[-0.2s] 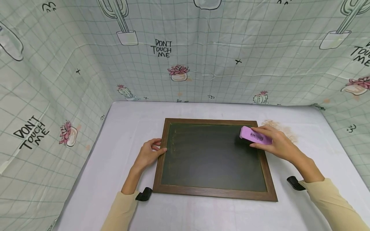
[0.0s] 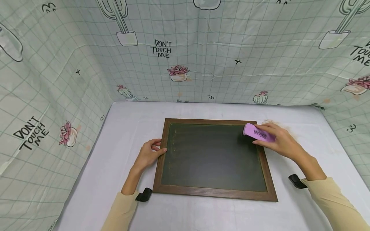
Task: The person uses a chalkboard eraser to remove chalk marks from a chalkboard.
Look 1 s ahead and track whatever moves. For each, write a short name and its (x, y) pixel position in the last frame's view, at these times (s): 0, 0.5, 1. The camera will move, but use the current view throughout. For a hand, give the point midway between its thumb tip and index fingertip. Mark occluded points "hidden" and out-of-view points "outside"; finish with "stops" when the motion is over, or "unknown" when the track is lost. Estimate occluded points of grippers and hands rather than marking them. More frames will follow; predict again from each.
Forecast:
purple chalkboard eraser: (259, 133) (267, 129) (277, 127)
right hand: (256, 136) (264, 131) (274, 127)

